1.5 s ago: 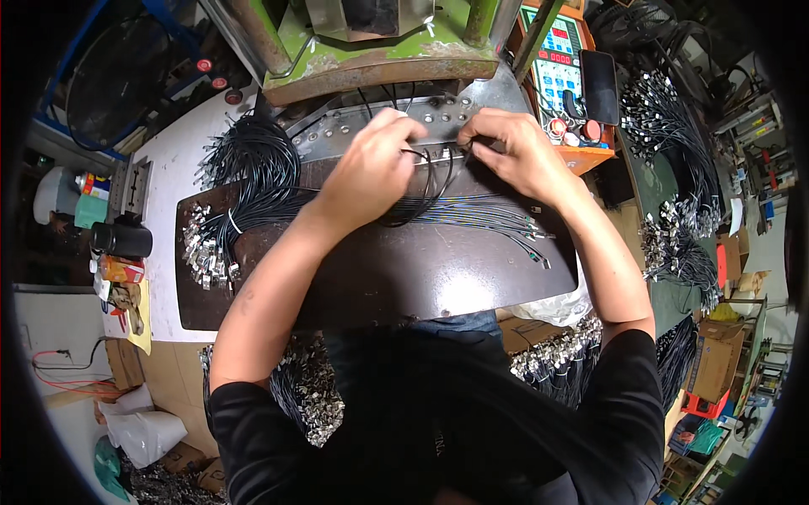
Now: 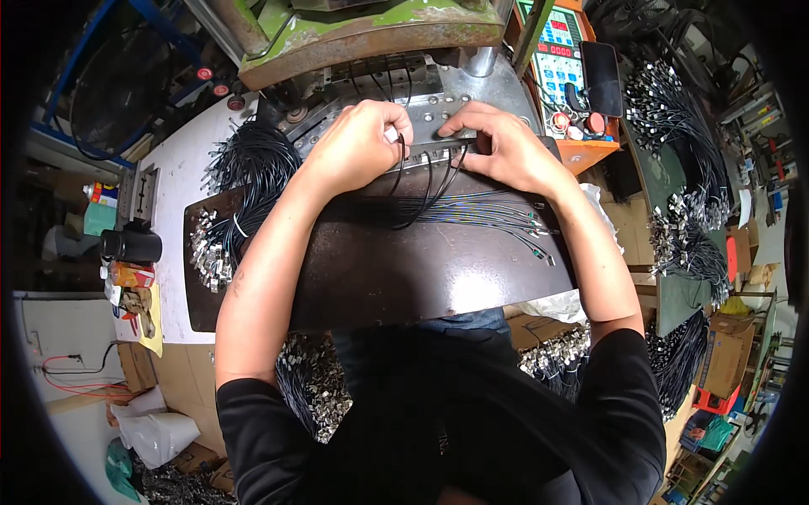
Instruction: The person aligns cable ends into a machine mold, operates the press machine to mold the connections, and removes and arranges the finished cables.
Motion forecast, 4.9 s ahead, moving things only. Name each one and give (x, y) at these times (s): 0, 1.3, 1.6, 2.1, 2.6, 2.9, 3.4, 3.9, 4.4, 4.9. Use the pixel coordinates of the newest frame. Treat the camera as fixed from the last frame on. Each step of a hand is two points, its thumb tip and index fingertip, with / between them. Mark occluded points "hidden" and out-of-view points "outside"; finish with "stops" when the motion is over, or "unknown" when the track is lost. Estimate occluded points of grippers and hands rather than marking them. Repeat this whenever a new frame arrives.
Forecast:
slotted metal fixture bar: (432, 153) (405, 149) (405, 149) (405, 149) (405, 149) (414, 151) (359, 69) hidden hidden hidden
slotted metal fixture bar: hidden hidden (439, 94) (431, 123) (451, 121) stops
small bunch of black cables: (389, 88) (344, 95) (339, 133) (371, 192) hidden hidden hidden hidden hidden hidden
small bunch of black cables: (429, 192) (418, 208) (418, 208) (418, 208) (418, 208) (448, 180) (361, 100) (367, 148) (376, 146) (376, 146)
left hand: (391, 145)/(400, 146) (360, 79)/(376, 88) (351, 140)/(371, 161) (390, 220)/(396, 211) (280, 184)/(279, 160) (419, 185)/(419, 158) (373, 117)/(361, 117) (350, 77)/(346, 70) (311, 160)/(302, 107) (256, 313)/(261, 266)
right hand: (469, 159)/(451, 134) (408, 44)/(409, 35) (458, 90)/(460, 79) (455, 125)/(425, 105) (572, 181)/(567, 156) (465, 153)/(462, 131) (403, 70)/(405, 72) (402, 63)/(391, 41) (456, 98)/(442, 69) (507, 286)/(512, 265)

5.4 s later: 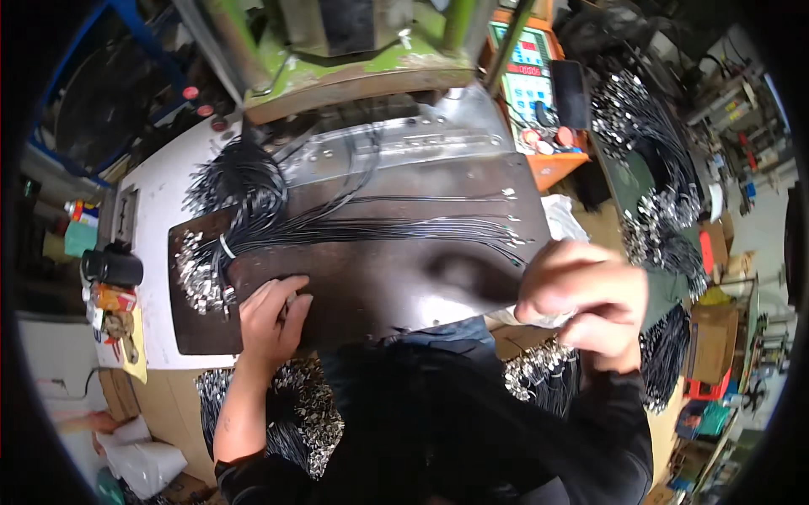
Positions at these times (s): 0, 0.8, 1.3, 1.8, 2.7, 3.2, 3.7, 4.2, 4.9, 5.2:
slotted metal fixture bar: (423, 141) (423, 141) (423, 141) (423, 141) (423, 141) (419, 142) (415, 182) (403, 179) (428, 171) (432, 173)
small bunch of black cables: hidden hidden hidden (434, 212) (395, 184) (397, 205) (357, 191) (394, 216) (421, 215) (423, 215)
left hand: (303, 304)/(304, 285) (368, 256)/(374, 249) (436, 230)/(447, 203) (411, 219)/(413, 199) (402, 196)/(412, 211) (416, 185)/(417, 182) (405, 172)/(414, 171) (387, 171)/(391, 159) (407, 166)/(414, 164) (411, 167)/(419, 166)
right hand: (544, 328)/(527, 309) (619, 294)/(611, 284) (608, 237)/(599, 231) (459, 196)/(461, 190) (437, 174)/(438, 179) (454, 142)/(457, 112) (424, 185)/(412, 155) (429, 179)/(413, 155) (451, 172)/(447, 161) (454, 169)/(451, 162)

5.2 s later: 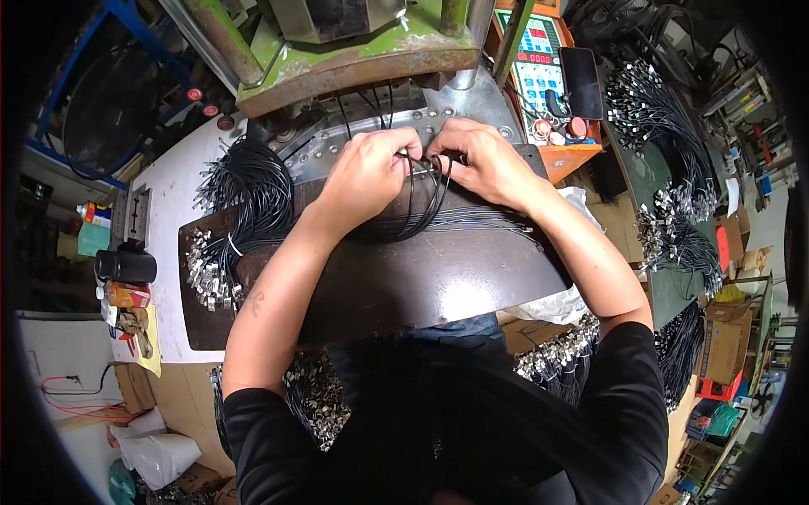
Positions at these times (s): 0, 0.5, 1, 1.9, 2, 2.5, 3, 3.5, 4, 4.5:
slotted metal fixture bar: hidden hidden hidden hidden hidden hidden hidden (378, 119) (408, 124) (408, 124)
small bunch of black cables: (370, 115) (370, 115) (370, 115) (370, 115) (370, 115) (335, 149) (337, 137) (365, 188) hidden hidden
small bunch of black cables: (422, 211) (420, 212) (413, 215) (414, 221) (414, 222) (419, 235) (419, 235) (419, 235) (419, 235) (416, 226)
left hand: (398, 164)/(406, 162) (374, 175)/(389, 167) (367, 170)/(375, 168) (367, 183)/(376, 177) (361, 188)/(371, 180) (313, 118)/(323, 108) (343, 101)/(360, 106) (370, 194)/(383, 210) (159, 180)/(149, 172) (341, 180)/(339, 147)
right hand: (444, 164)/(441, 157) (458, 170)/(441, 154) (453, 167)/(441, 156) (449, 165)/(433, 155) (446, 171)/(429, 161) (428, 113)/(413, 87) (388, 60)/(383, 55) (424, 104)/(416, 91) (567, 146)/(556, 131) (457, 166)/(454, 149)

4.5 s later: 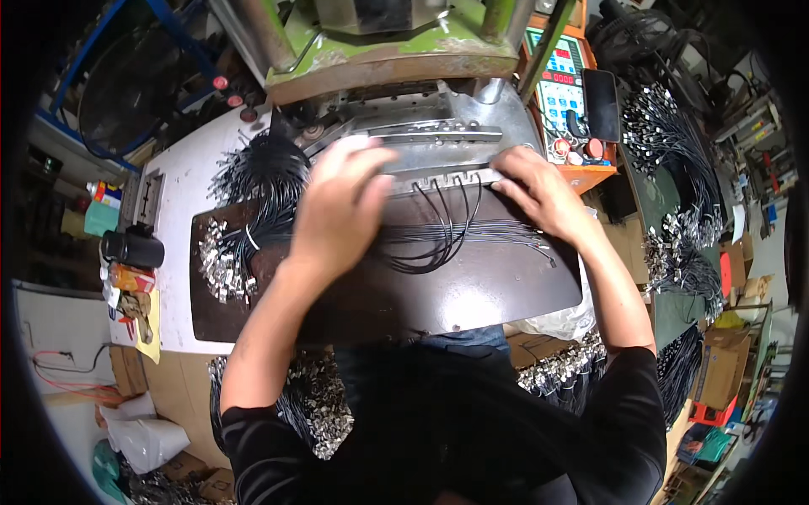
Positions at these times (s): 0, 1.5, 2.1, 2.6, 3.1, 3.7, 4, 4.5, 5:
slotted metal fixture bar: (436, 135) (436, 135) (436, 135) (436, 135) (436, 135) (436, 135) (436, 135) (458, 161) (439, 185)
small bunch of black cables: (441, 237) (403, 134) stops
small bunch of black cables: hidden hidden hidden (482, 238) (471, 214) (432, 199) (405, 215) (391, 222) (413, 226)
left hand: (389, 189)/(390, 157) (328, 256)/(320, 196) (315, 334)/(315, 292) (453, 235)/(461, 216) (446, 217)/(447, 221) (447, 192)/(463, 188) (441, 184)/(457, 174) (423, 182)/(434, 181) (436, 179)/(438, 172)
right hand: (494, 185)/(491, 168) (524, 159)/(521, 138) (530, 307)/(530, 298) (564, 320)/(562, 305) (518, 216)/(519, 180) (467, 186)/(462, 193) (448, 216)/(436, 205) (470, 180)/(460, 155) (458, 200)/(447, 186)

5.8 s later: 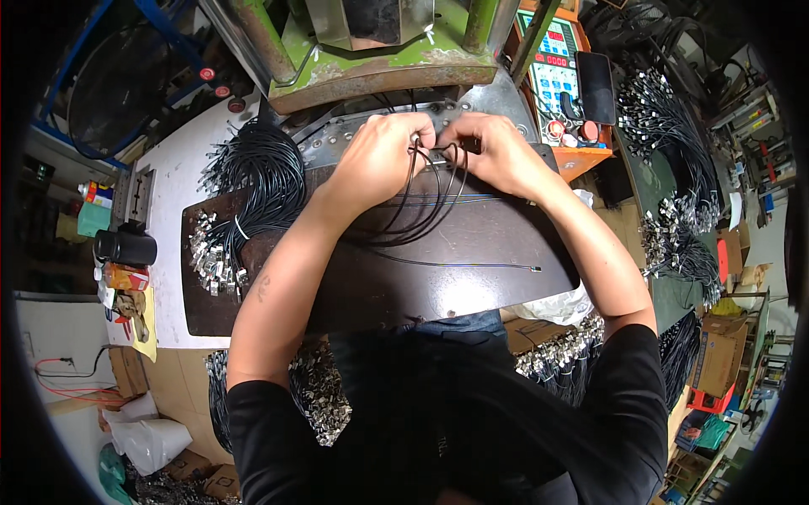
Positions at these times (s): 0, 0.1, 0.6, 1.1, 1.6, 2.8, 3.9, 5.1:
slotted metal fixture bar: (434, 157) (437, 159) (434, 158) (443, 157) (437, 160) (438, 162) (438, 162) (413, 159)
slotted metal fixture bar: hidden hidden hidden hidden hidden hidden (425, 110) (443, 130)
small bunch of black cables: (398, 104) (398, 104) (398, 104) (398, 104) (398, 104) (398, 104) (408, 159) hidden
small bunch of black cables: (429, 206) (432, 207) (429, 213) (433, 210) (427, 214) (440, 228) (440, 228) (463, 198)
left hand: (415, 155)/(419, 151) (417, 155)/(423, 151) (401, 163)/(412, 154) (402, 150)/(409, 141) (403, 157)/(403, 156) (373, 150)/(376, 125) (421, 164)/(436, 177) (452, 193)/(439, 160)
right hand: (461, 154)/(455, 149) (462, 156)/(456, 150) (474, 161)/(462, 145) (480, 151)/(473, 143) (480, 153)/(472, 145) (490, 156)/(468, 130) (478, 100)/(469, 90) (463, 152)/(463, 140)

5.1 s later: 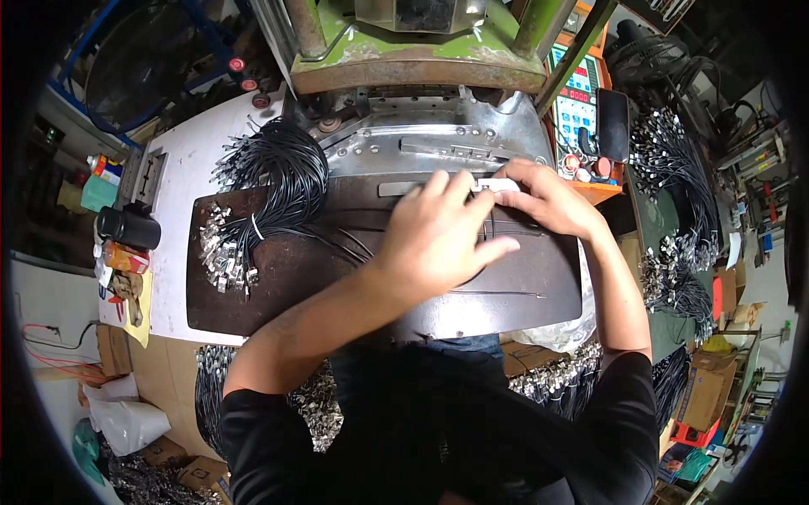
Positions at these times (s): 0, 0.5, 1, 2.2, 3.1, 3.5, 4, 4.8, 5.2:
small bunch of black cables: (487, 227) (419, 188) (416, 183) (407, 195) stops
thick tied bundle of black cables: hidden hidden hidden hidden (613, 405) (615, 403) (641, 435) (727, 446) (412, 397)
left hand: (496, 231)/(488, 198) (444, 131)/(436, 124) (421, 101)/(402, 68) (335, 301)/(337, 294) (435, 361)/(430, 353) (462, 361)/(455, 354) (468, 371)/(461, 362) (476, 462)/(498, 422) (263, 363)/(261, 266)
right hand: (504, 190)/(504, 178) (472, 83)/(472, 76) (462, 107)/(448, 77) (534, 280)/(542, 237) (586, 416)/(585, 420) (611, 385)/(612, 385) (653, 430)/(652, 428) (693, 466)/(718, 417) (521, 345)/(512, 319)

